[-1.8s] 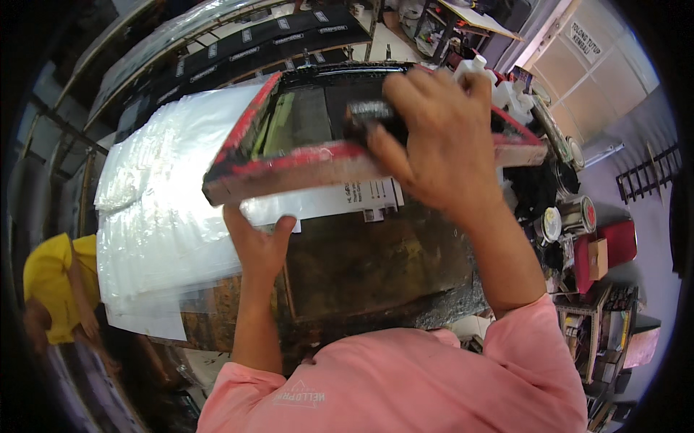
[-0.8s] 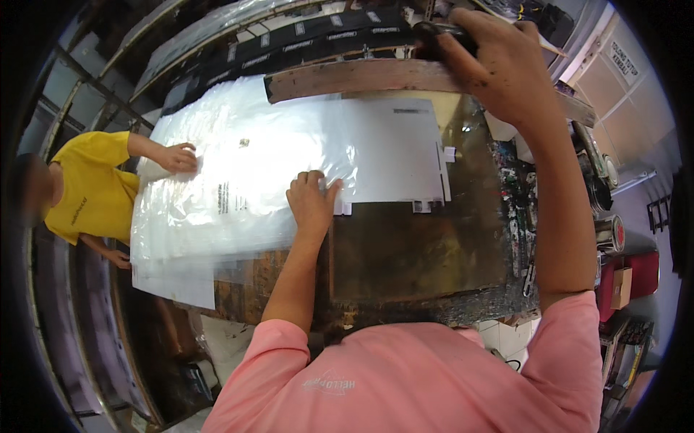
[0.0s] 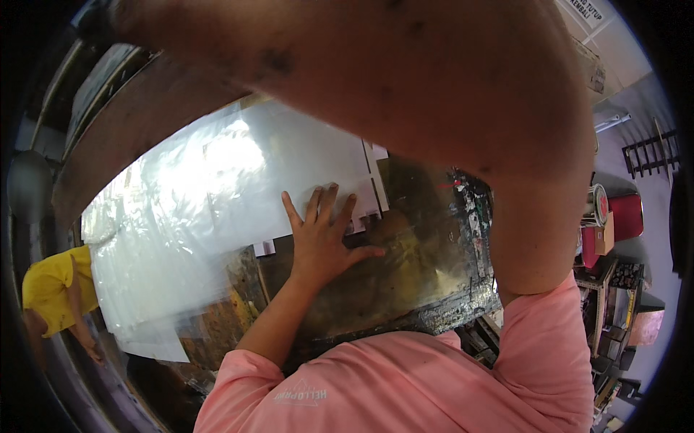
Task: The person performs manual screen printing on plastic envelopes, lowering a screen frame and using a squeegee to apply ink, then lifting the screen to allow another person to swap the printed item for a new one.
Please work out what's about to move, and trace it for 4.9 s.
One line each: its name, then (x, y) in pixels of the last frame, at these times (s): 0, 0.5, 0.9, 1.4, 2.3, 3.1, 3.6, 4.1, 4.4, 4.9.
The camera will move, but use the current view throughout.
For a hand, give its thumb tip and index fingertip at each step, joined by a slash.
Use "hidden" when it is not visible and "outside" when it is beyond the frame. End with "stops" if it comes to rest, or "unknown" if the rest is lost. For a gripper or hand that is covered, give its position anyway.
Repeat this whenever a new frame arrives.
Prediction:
red wooden screen printing frame: (184, 97) (331, 160) (340, 164) (341, 165) (204, 124) (274, 102) (317, 170) (338, 164) (341, 165) (331, 171)
ink-stained squeegee: (327, 106) (350, 170) (323, 77) (353, 220) (209, 28) (237, 11) (283, 122) (352, 212) (326, 83) (364, 232)
clear plastic envelope: (284, 179) hidden hidden hidden (209, 212) (123, 303) hidden hidden hidden hidden
clear plastic envelope: hidden hidden hidden hidden hidden (277, 180) (289, 210) hidden hidden hidden
left hand: (379, 253)/(350, 197) (272, 271)/(223, 221) (305, 293)/(254, 255) (298, 283)/(256, 257) (193, 235)/(173, 230) (381, 247)/(349, 190) (251, 245)/(212, 215) (303, 288)/(257, 258) (302, 299)/(256, 267) (259, 272)/(202, 242)
right hand: (231, 38)/(324, 3) (372, 186)/(349, 140) (327, 82)/(314, 66) (356, 223)/(353, 211) (171, 38)/outside (204, 67)/(324, 26) (261, 157)/(308, 95) (363, 205)/(351, 199) (332, 84)/(321, 76) (353, 244)/(363, 209)

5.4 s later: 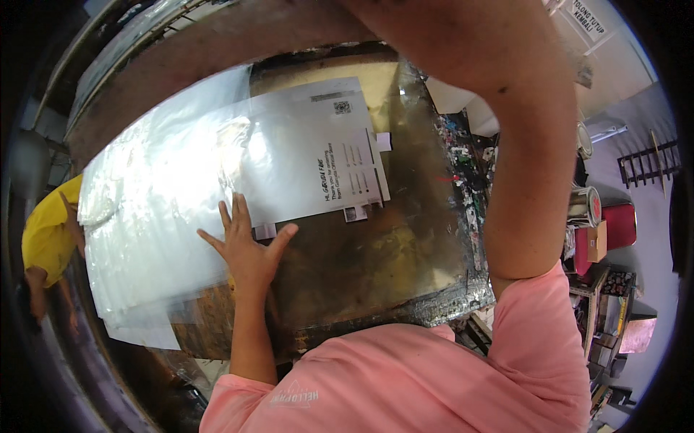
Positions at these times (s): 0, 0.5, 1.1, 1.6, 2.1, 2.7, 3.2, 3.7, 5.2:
red wooden screen printing frame: (282, 32) (258, 75) (320, 47) (320, 130) (337, 157) (345, 156) (316, 113) (204, 79) (342, 156)
ink-stained squeegee: (350, 155) (294, 9) (319, 75) (329, 101) (325, 77) (357, 208) (306, 61) hidden (360, 197)
clear plastic envelope: (282, 162) (174, 213) (176, 183) hidden hidden hidden hidden hidden hidden
clear plastic envelope: hidden hidden (289, 162) (289, 207) hidden hidden (276, 179) (185, 212) hidden
left hand: (288, 226)/(239, 195) (152, 253)/(133, 249) (377, 247)/(353, 189) (251, 242)/(198, 190) (300, 282)/(251, 240) (294, 273)/(251, 236) (274, 230)/(225, 202) (159, 248)/(140, 244) (290, 268)/(248, 239)
right hand: outside outside outside (328, 116)/(345, 64) (327, 78)/(317, 68) (360, 210)/(356, 200) (286, 77)/(339, 37) outside (372, 194)/(359, 177)

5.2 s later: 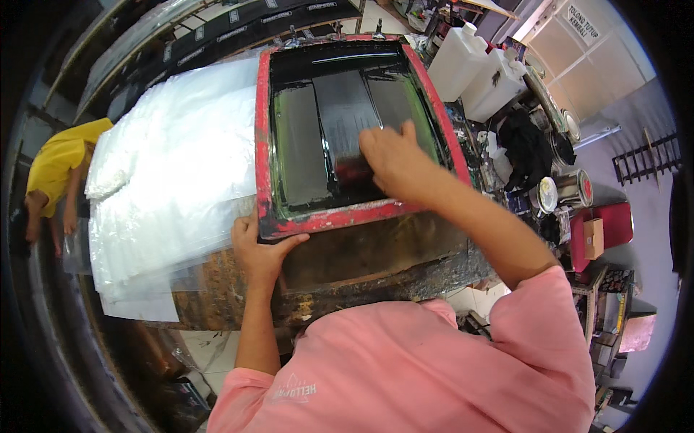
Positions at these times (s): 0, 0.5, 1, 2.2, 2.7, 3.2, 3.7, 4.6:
red wooden screen printing frame: (352, 135) (347, 145) (356, 122) (311, 63) (330, 30) (336, 21) (346, 129) (337, 126)
ink-stained squeegee: (369, 168) (341, 79) (378, 162) (377, 18) outside (357, 69) (356, 114) (364, 171)
clear plastic envelope: hidden hidden hidden (142, 205) (154, 193) (154, 193) hidden hidden
clear plastic envelope: hidden hidden hidden hidden (274, 145) (290, 149) hidden hidden
left hand: (298, 238)/(260, 208) (304, 261)/(263, 228) (286, 216)/(231, 189) (219, 225)/(190, 201) (361, 188)/(322, 140) (385, 202)/(357, 147) (303, 243)/(255, 205) (302, 234)/(258, 198)
right hand: (379, 166)/(369, 148) (346, 78)/(338, 71) (377, 185)/(379, 146) (381, 12)/outside outside (331, 3)/outside (366, 123)/(354, 97) (359, 188)/(366, 159)

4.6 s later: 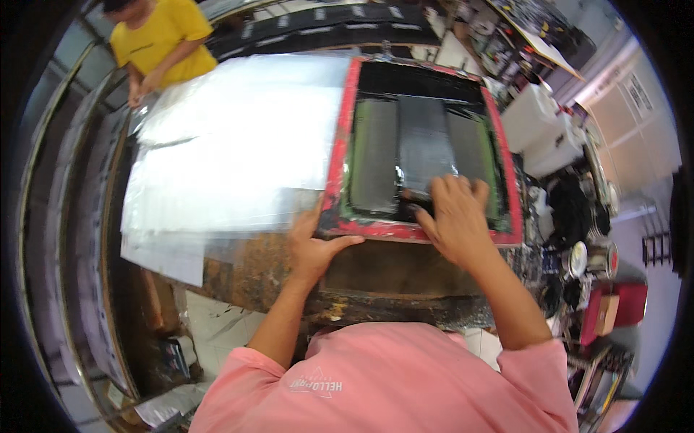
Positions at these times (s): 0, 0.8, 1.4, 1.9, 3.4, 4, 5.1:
red wooden screen printing frame: (421, 149) (429, 72) (433, 77) (436, 79) (435, 82) (451, 67) (432, 78)
ink-stained squeegee: (434, 197) (496, 52) (500, 68) (499, 66) (472, 62) (475, 42) (471, 50)
clear plastic envelope: hidden (323, 155) (268, 136) hidden hidden hidden hidden
stack of clear plastic envelopes: (228, 189) (228, 189) (224, 192) (239, 189) (180, 181) (194, 108) (253, 150)
left hand: (361, 238)/(328, 193) (291, 140)/(267, 125) (195, 191)/(165, 176) (195, 200)/(170, 189) (121, 174)/(109, 164) (116, 96)/(119, 88) (280, 165)/(260, 144)
right hand: (425, 210)/(439, 187) (517, 50)/(515, 23) (507, 66)/(513, 42) (509, 66)/(512, 39) (467, 60)/(482, 39) (456, 34)/(476, 22) (473, 48)/(482, 31)

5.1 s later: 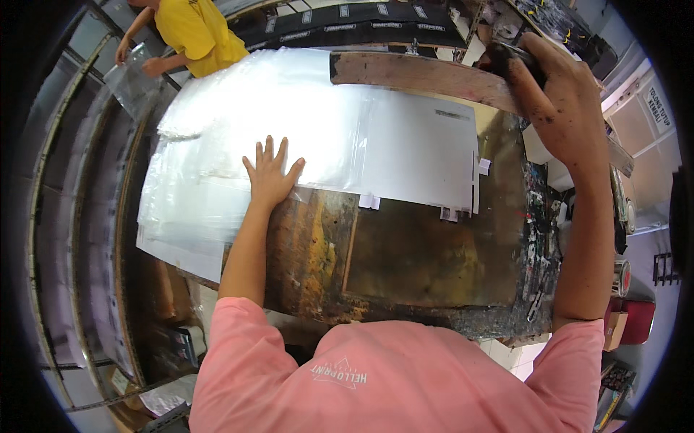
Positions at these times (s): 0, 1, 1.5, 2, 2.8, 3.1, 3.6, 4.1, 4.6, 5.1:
red wooden screen printing frame: (472, 87) (524, 109) (502, 92) (458, 164) (445, 164) (448, 160) (482, 141) (495, 41) (485, 91) (503, 103)
ink-stained squeegee: (512, 62) (520, 65) (512, 57) (465, 179) (452, 167) (456, 101) (506, 146) (517, 106) (525, 63) (521, 67)
stack of clear plastic envelopes: (276, 146) (292, 139) stops
clear plastic envelope: hidden (409, 159) (401, 153) hidden hidden hidden (440, 191) (447, 132) (298, 133) (293, 126)
left hand: (304, 163)/(283, 140) (458, 244)/(444, 190) (455, 239)/(441, 187) (387, 236)/(356, 189) (379, 264)/(351, 215) (379, 265)/(349, 213) (378, 194)/(321, 147) (379, 147)/(350, 124) (307, 173)/(295, 158) (378, 160)/(366, 157)
right hand: (515, 60)/(522, 42) (507, 60)/(535, 78) (496, 49)/(525, 58) (472, 192)/(467, 161) (461, 176)/(458, 156) (461, 119)/(458, 97) (500, 156)/(522, 130) (527, 32)/(544, 24) (535, 57)/(550, 68) (523, 59)/(538, 47)

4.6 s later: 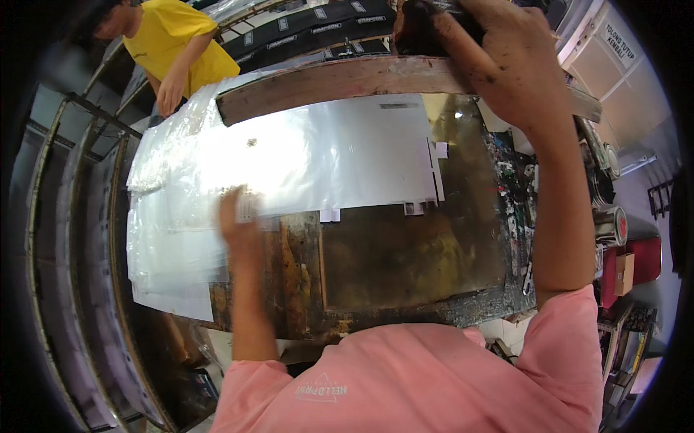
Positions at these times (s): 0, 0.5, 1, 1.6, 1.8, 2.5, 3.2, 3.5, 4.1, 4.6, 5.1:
red wooden screen printing frame: (396, 78) (423, 84) (463, 63) (391, 125) (401, 148) (399, 159) (365, 87) (357, 54) (400, 60) (396, 60) (407, 154)
ink-stained squeegee: (436, 30) (434, 37) (442, 4) (433, 108) (421, 140) (408, 183) (411, 56) (421, 2) (409, 15) (397, 24) (418, 175)
clear plastic envelope: (222, 179) (202, 182) hidden hidden hidden hidden hidden hidden hidden hidden hidden
clear plastic envelope: hidden (278, 161) (357, 162) (343, 201) hidden hidden (328, 186) (316, 159) (202, 207) (202, 207) hidden
clear plastic envelope: hidden hidden hidden hidden hidden hidden hidden hidden (325, 152) (347, 166) hidden
left hand: (264, 200)/(249, 189) (328, 171)/(317, 170) (428, 246)/(410, 193) (344, 217)/(299, 163) (352, 261)/(308, 215) (351, 269)/(316, 226) (353, 220)/(299, 194) (288, 183)/(257, 170) (410, 222)/(381, 173) (430, 242)/(413, 183) (352, 251)/(310, 208)
right hand: (443, 20)/(470, 27) (432, 27)/(452, 8) outside/(475, 20) (445, 125)/(450, 89) (433, 150)/(425, 121) (422, 186)/(413, 173) (421, 62)/(443, 36) (435, 3)/outside (413, 19)/(431, 2) (422, 39)/(455, 25) (430, 187)/(426, 160)

